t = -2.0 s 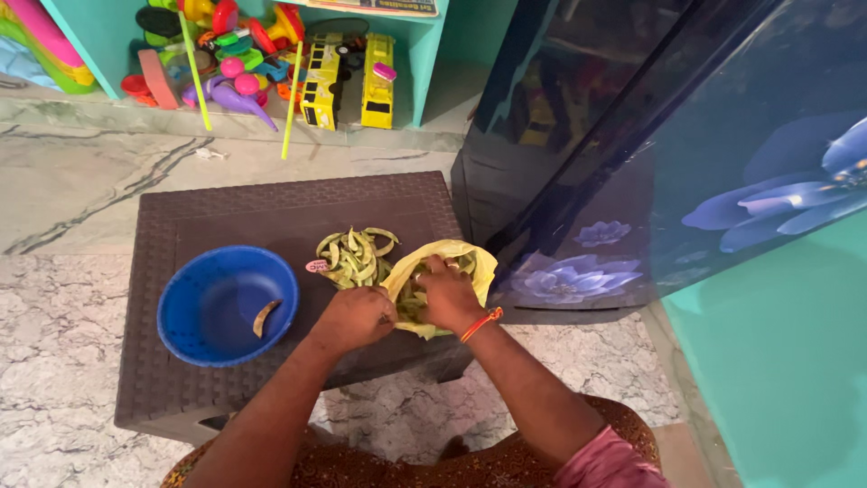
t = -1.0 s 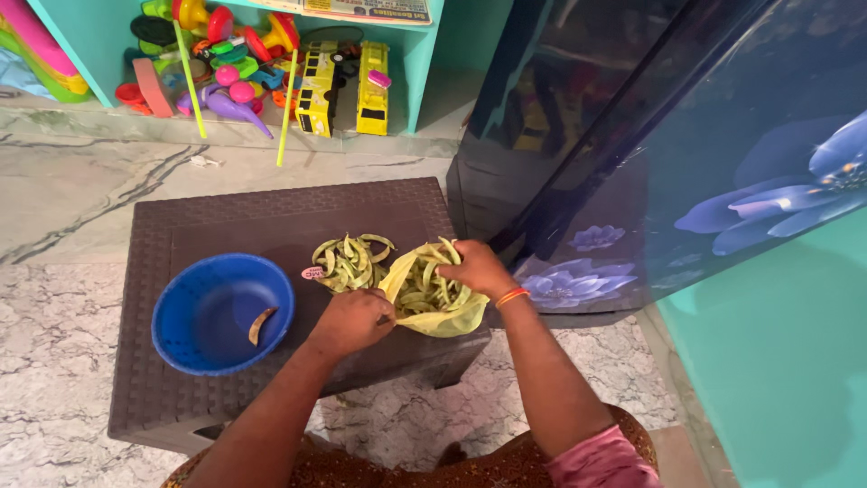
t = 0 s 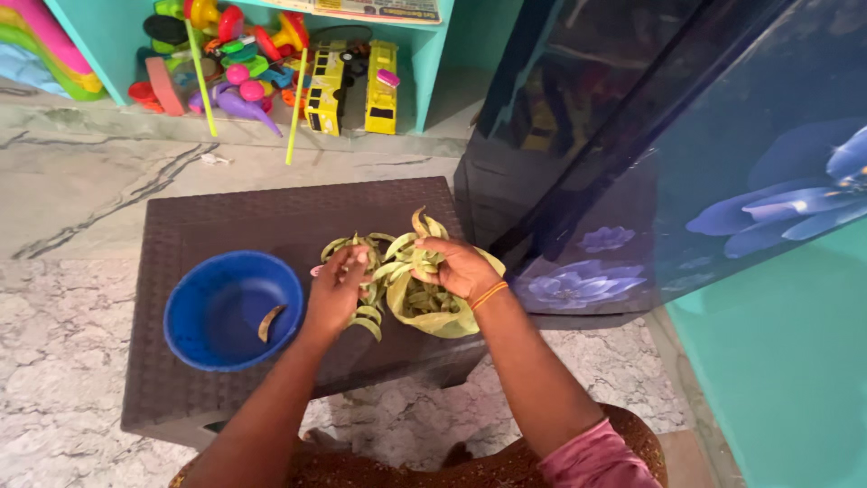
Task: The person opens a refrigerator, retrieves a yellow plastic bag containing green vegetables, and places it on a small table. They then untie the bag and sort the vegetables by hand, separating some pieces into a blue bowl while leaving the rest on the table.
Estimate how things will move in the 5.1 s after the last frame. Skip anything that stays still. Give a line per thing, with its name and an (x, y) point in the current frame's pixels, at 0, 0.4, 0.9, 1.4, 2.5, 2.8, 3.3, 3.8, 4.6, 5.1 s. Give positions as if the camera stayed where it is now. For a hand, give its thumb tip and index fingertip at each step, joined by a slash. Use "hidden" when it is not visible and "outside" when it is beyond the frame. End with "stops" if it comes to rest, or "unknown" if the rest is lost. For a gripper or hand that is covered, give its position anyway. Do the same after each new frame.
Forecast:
yellow plastic bag: (442, 298) (442, 298) (442, 298) (442, 298) (442, 298) (454, 282) (454, 280) (447, 281) (450, 283) (447, 289)
handful of green bean pods: (410, 253) (376, 254) hidden hidden hidden hidden hidden hidden hidden hidden
curved brown bean pod: (419, 221) (394, 219) (366, 216) (375, 225) (299, 274) (264, 296) stops
left hand: (366, 260)/(369, 252) (350, 268)/(348, 248) (370, 281)/(348, 253) (339, 259)/(337, 240) (307, 245)/(304, 235) (420, 297)/(424, 277) (438, 337)/(446, 329) (442, 342)/(444, 336) (414, 299)/(417, 281) (413, 284)/(417, 270)
right hand: (422, 244)/(417, 239) (396, 231)/(382, 232) (392, 228)/(390, 223) (378, 232)/(383, 219) (432, 273)/(437, 268) (489, 292)/(489, 279) (487, 316)/(485, 315) (452, 299)/(454, 281) (435, 286)/(442, 274) (458, 264)/(446, 261)

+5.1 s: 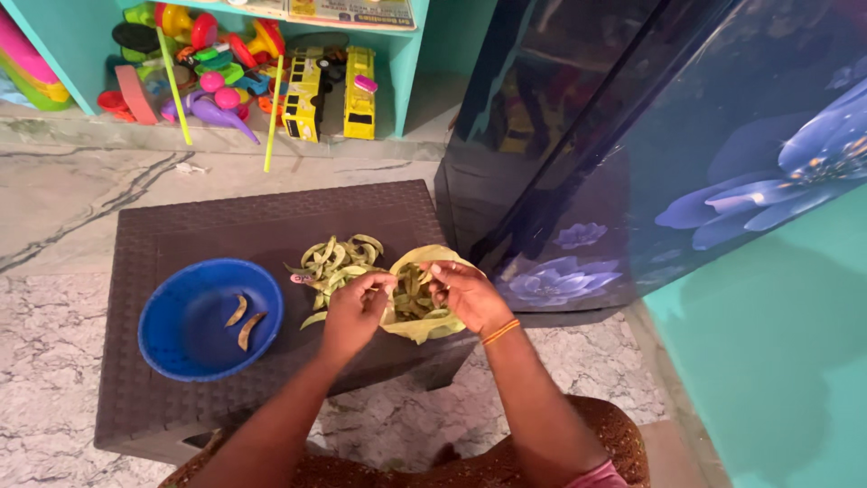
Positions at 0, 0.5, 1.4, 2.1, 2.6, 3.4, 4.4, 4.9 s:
dark shriveled bean pod: (423, 272) (327, 277) (227, 337) stops
left hand: (390, 290)/(394, 277) (346, 273)/(342, 259) (413, 319)/(415, 309) (348, 265)/(338, 251) (426, 348)/(433, 333) (409, 352)/(426, 339) (407, 341)/(413, 336) (410, 336)/(414, 331)
right hand: (436, 269)/(424, 267) (412, 272)/(409, 267) (437, 290)/(445, 291) (405, 260)/(404, 252) (448, 311)/(458, 281) (444, 295)/(446, 261) (437, 286)/(440, 265) (432, 263)/(434, 245)

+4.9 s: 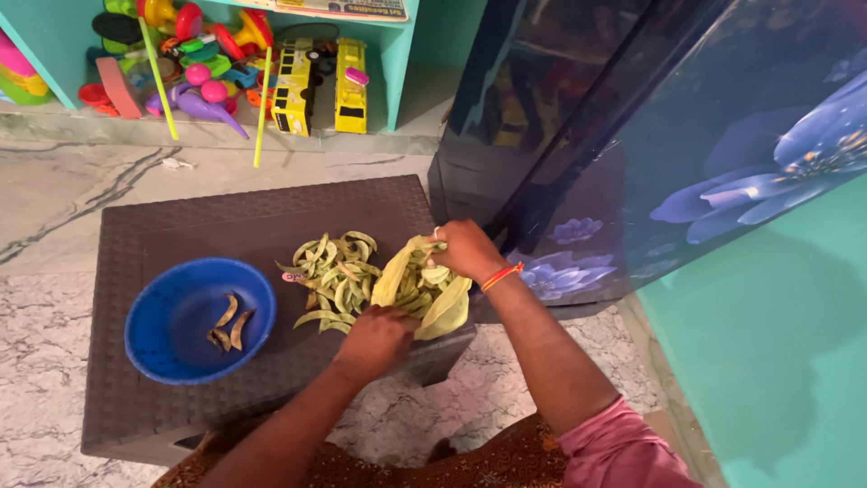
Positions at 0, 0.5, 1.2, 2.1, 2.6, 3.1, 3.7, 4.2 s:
handful of green bean pods: (431, 260) (397, 242) (350, 256) hidden hidden hidden hidden hidden
pale brown bean pod: hidden hidden hidden (327, 260) (248, 258) (247, 284) (245, 314) (245, 314)
left hand: (409, 334)/(413, 329) (376, 281)/(379, 280) (339, 268)/(329, 253) (326, 268)/(321, 262) (258, 264)/(251, 259) (255, 253)/(237, 248) (394, 302)/(386, 293) (377, 303)/(380, 258)
right hand: (430, 261)/(431, 242) (396, 244)/(391, 237) (362, 261)/(353, 244) (368, 267)/(362, 253) (406, 269)/(399, 255) (454, 273)/(452, 265) (450, 307)/(450, 307) (418, 273)/(420, 238)

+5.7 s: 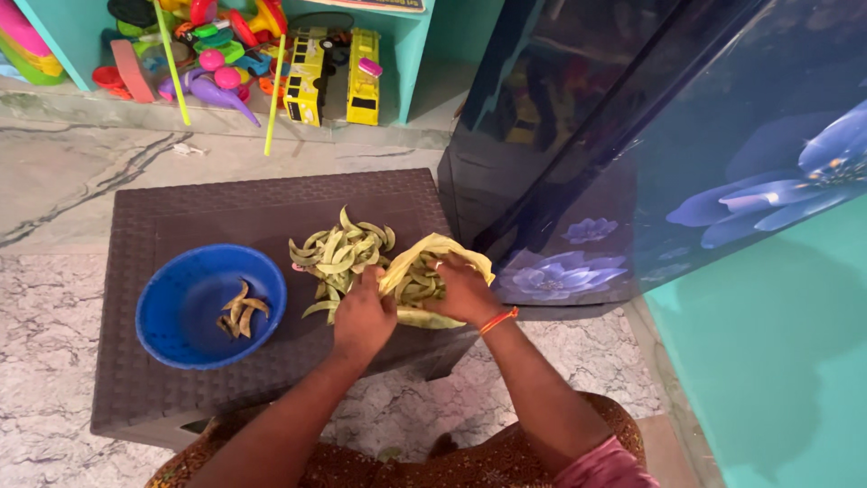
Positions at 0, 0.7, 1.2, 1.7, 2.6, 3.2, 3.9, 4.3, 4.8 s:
handful of green bean pods: hidden (429, 275) (450, 264) (445, 258) (372, 254) (375, 251) hidden hidden hidden
yellowish bean pod: hidden hidden hidden hidden (354, 261) (303, 249) (286, 245) (252, 291) hidden
left hand: (387, 298)/(379, 272) (393, 305)/(387, 275) (388, 299)/(381, 272) (396, 285)/(387, 266) (356, 265)/(358, 267) (308, 258)/(303, 252) (289, 254)/(278, 253) (242, 283)/(215, 293) (314, 263)/(301, 263)
right hand: (424, 304)/(428, 261) (429, 310)/(428, 269) (441, 274)/(444, 257) (450, 253)/(438, 248) (383, 238)/(365, 236) (381, 233)/(363, 231) (408, 219)/(382, 219) (425, 252)/(424, 249) (386, 260)/(394, 253)

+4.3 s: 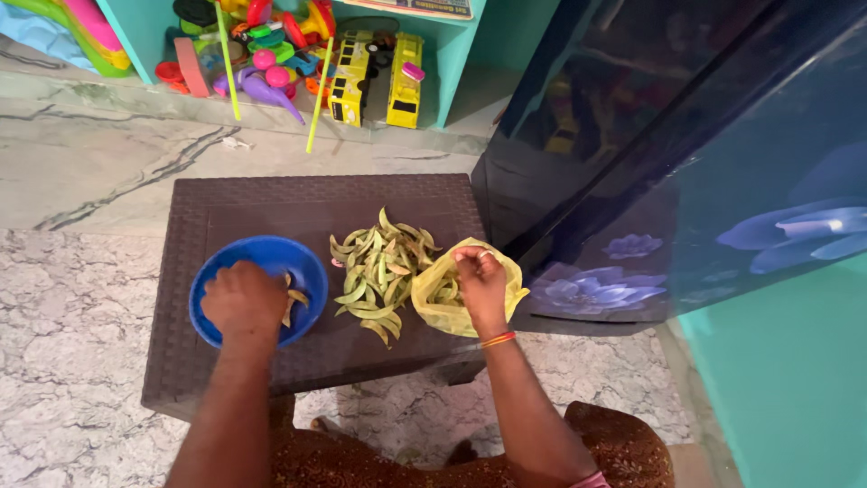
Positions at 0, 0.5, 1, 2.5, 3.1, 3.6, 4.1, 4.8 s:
brownish bean pod: hidden (422, 256) (426, 249) (399, 267) (300, 271) (248, 309) stops
left hand: (278, 273)/(253, 281) (348, 259)/(336, 259) (362, 258)/(355, 255) (407, 281)/(404, 263) (301, 263)/(272, 261) (449, 337)/(455, 315) (448, 343)/(442, 330) (441, 337)/(441, 328)
right hand: (455, 256)/(454, 254) (415, 262)/(423, 255) (436, 250)/(434, 252) (415, 266)/(410, 265) (485, 286)/(488, 281) (482, 347)/(488, 342) (460, 293)/(472, 288) (457, 295)/(470, 282)

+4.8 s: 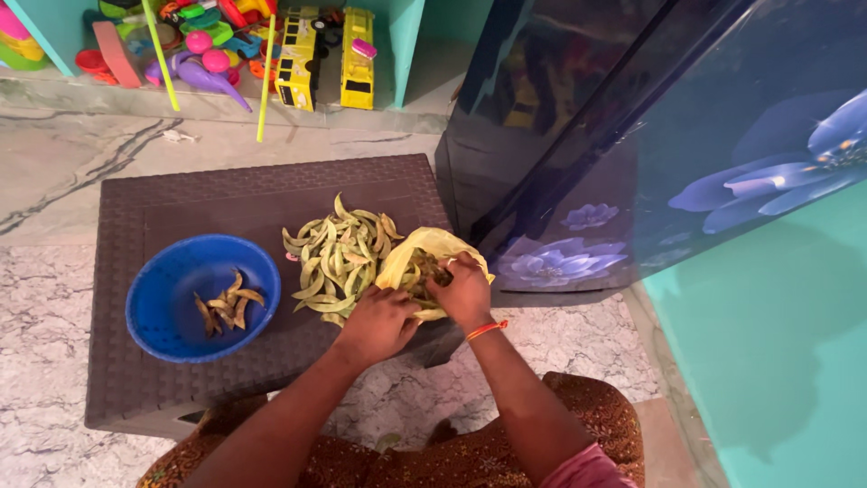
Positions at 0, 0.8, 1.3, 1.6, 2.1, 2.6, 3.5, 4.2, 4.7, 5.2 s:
handful of brown bean pods: (435, 271) (442, 270) (451, 265) (453, 265) (431, 272) (424, 269) (213, 298) stops
left hand: (414, 325)/(413, 315) (416, 326)/(415, 316) (416, 322)/(418, 313) (416, 310)/(419, 296) (413, 293)/(412, 287) (385, 272)/(387, 268) (266, 234)/(274, 234) (408, 307)/(402, 303) (405, 320)/(398, 272) (408, 311)/(410, 282)
right hand: (428, 280)/(440, 266) (437, 273)/(444, 267) (469, 258)/(465, 259) (471, 256)/(465, 254) (449, 261)/(444, 257) (443, 252)/(437, 251) (379, 273)/(370, 273) (459, 298)/(459, 283) (439, 307)/(450, 275) (439, 304)/(442, 286)

